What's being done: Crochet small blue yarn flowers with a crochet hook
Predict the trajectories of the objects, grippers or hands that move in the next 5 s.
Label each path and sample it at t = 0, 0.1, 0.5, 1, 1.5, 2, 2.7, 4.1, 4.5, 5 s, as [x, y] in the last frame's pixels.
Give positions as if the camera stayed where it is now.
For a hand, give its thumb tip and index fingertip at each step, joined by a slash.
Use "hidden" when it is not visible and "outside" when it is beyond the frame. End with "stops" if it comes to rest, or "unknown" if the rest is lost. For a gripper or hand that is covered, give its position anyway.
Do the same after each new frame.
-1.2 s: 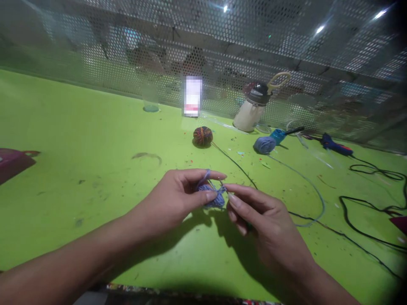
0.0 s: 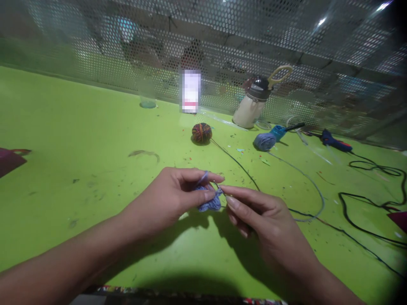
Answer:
blue crocheted yarn flower: [210, 199] [210, 202] [222, 199] [222, 212] [218, 214] [216, 213] [213, 212] [215, 210] [216, 214] [212, 214]
crochet hook: [225, 194] [224, 195] [224, 193] [231, 192] [234, 200] [237, 203] [239, 202] [235, 200] [234, 202] [231, 205]
left hand: [222, 195]/[225, 181] [222, 195]/[227, 179] [216, 200]/[237, 207] [231, 202]/[211, 151] [227, 204]/[206, 151] [223, 205]/[205, 147] [224, 202]/[203, 145] [225, 200]/[222, 156] [227, 208]/[217, 152] [226, 210]/[210, 148]
right hand: [226, 201]/[216, 191] [225, 201]/[215, 191] [224, 202]/[217, 190] [236, 202]/[229, 191] [235, 209]/[228, 195] [234, 212]/[229, 199] [244, 209]/[236, 203] [240, 209]/[234, 208] [235, 211]/[223, 193] [233, 211]/[218, 197]

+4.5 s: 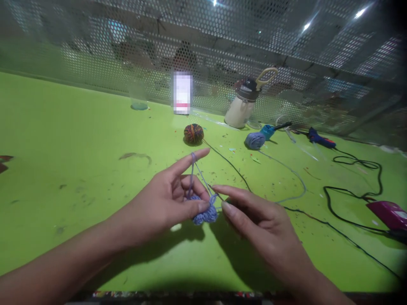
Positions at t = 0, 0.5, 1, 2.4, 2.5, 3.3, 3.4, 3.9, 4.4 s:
blue crocheted yarn flower: [205, 212] [202, 212] [209, 199] [200, 204] [200, 203] [198, 201] [197, 201] [200, 188] [197, 195]
crochet hook: [222, 200] [219, 203] [220, 195] [212, 206] [212, 206] [209, 202] [209, 201] [212, 192] [207, 194]
left hand: [215, 205]/[207, 152] [214, 208]/[200, 148] [209, 202]/[224, 171] [207, 200]/[213, 179] [206, 199]/[212, 179] [203, 198]/[216, 178] [203, 197]/[220, 180] [211, 188]/[206, 159] [208, 192]/[211, 174]
right hand: [224, 208]/[212, 192] [221, 208]/[207, 196] [219, 196]/[212, 184] [239, 215]/[209, 207] [239, 215]/[209, 206] [232, 215]/[206, 204] [233, 215]/[207, 203] [212, 200]/[207, 191] [239, 217]/[210, 195]

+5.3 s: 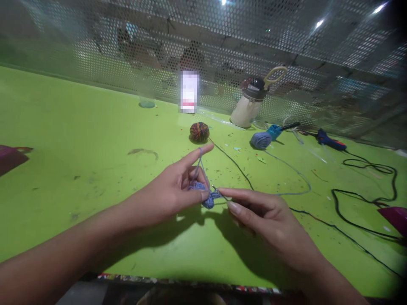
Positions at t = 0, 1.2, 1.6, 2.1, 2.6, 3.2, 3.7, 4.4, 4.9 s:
blue crocheted yarn flower: [204, 195] [204, 187] [205, 192] [206, 193] [207, 232] [329, 299] [285, 253] [238, 219] [225, 221]
crochet hook: [226, 199] [220, 192] [220, 194] [221, 193] [226, 233] [265, 237] [305, 241] [254, 209] [241, 213]
left hand: [214, 193]/[212, 148] [207, 187]/[217, 141] [222, 194]/[201, 144] [221, 197]/[206, 146] [202, 178]/[204, 152] [75, 54]/[66, 145] [109, 105]/[108, 175] [160, 134]/[180, 161] [198, 175]/[183, 211]
right hand: [226, 206]/[213, 191] [219, 196]/[212, 183] [220, 197]/[212, 186] [220, 197]/[211, 186] [231, 243]/[216, 232] [345, 275]/[309, 260] [305, 242]/[289, 233] [264, 218]/[251, 205] [247, 223]/[235, 211]

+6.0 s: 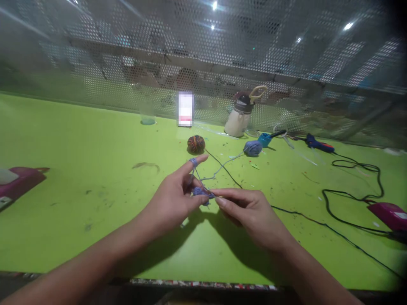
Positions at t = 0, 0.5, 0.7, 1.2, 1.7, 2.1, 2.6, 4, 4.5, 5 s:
crochet hook: [215, 197] [214, 192] [218, 190] [219, 195] [223, 196] [224, 196] [222, 199] [221, 191] [222, 192] [217, 202]
left hand: [212, 195]/[204, 157] [209, 192]/[217, 164] [215, 191]/[207, 162] [214, 195]/[209, 168] [213, 194]/[207, 164] [212, 196]/[208, 166] [213, 194]/[213, 177] [218, 193]/[218, 166] [214, 195]/[216, 178] [210, 196]/[217, 189]
right hand: [215, 201]/[206, 194] [213, 196]/[207, 188] [217, 194]/[212, 186] [219, 201]/[214, 191] [225, 200]/[218, 197] [230, 202]/[220, 197] [224, 205]/[220, 205] [222, 195]/[215, 181] [225, 200]/[217, 185] [234, 209]/[212, 202]

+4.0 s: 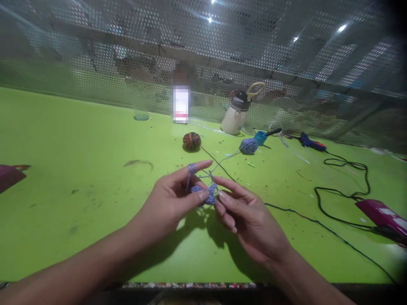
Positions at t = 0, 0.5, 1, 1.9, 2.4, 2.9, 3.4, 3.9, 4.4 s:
blue crocheted yarn flower: [205, 194] [203, 198] [198, 200] [198, 197] [199, 196] [202, 194] [197, 200] [201, 201] [197, 195]
crochet hook: [217, 190] [218, 191] [212, 201] [205, 196] [211, 193] [210, 191] [205, 194] [216, 200] [214, 199]
left hand: [213, 192]/[214, 164] [210, 194]/[211, 176] [206, 196]/[213, 188] [199, 194]/[210, 190] [204, 189]/[211, 178] [212, 193]/[213, 180] [202, 192]/[204, 193] [207, 198]/[216, 176] [207, 194]/[211, 169]
right hand: [218, 194]/[211, 180] [221, 199]/[213, 184] [229, 209]/[208, 202] [237, 213]/[204, 195] [211, 199]/[204, 187] [228, 208]/[209, 192] [233, 216]/[206, 196] [219, 207]/[208, 194] [216, 205]/[207, 190]

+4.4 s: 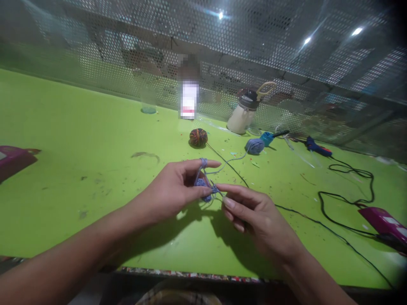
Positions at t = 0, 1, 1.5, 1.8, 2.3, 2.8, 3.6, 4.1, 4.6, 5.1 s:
blue crocheted yarn flower: [205, 190] [213, 194] [213, 196] [213, 196] [212, 196] [211, 196] [212, 197] stops
crochet hook: [221, 194] [228, 193] [236, 199] [235, 197] [234, 197] [235, 201] [229, 195] [229, 194] [231, 197] [229, 194]
left hand: [215, 189]/[219, 165] [222, 193]/[226, 167] [223, 194]/[223, 169] [223, 193]/[225, 168] [223, 193]/[225, 171] [221, 192]/[226, 175] [225, 194]/[227, 180] [224, 195]/[225, 175] [225, 197]/[232, 177] [224, 195]/[227, 169]
right hand: [223, 200]/[214, 186] [229, 200]/[224, 190] [237, 203]/[228, 194] [245, 206]/[232, 196] [246, 207]/[234, 197] [240, 208]/[232, 202] [232, 205]/[225, 185] [232, 202]/[224, 182] [233, 206]/[224, 191] [230, 204]/[224, 190]

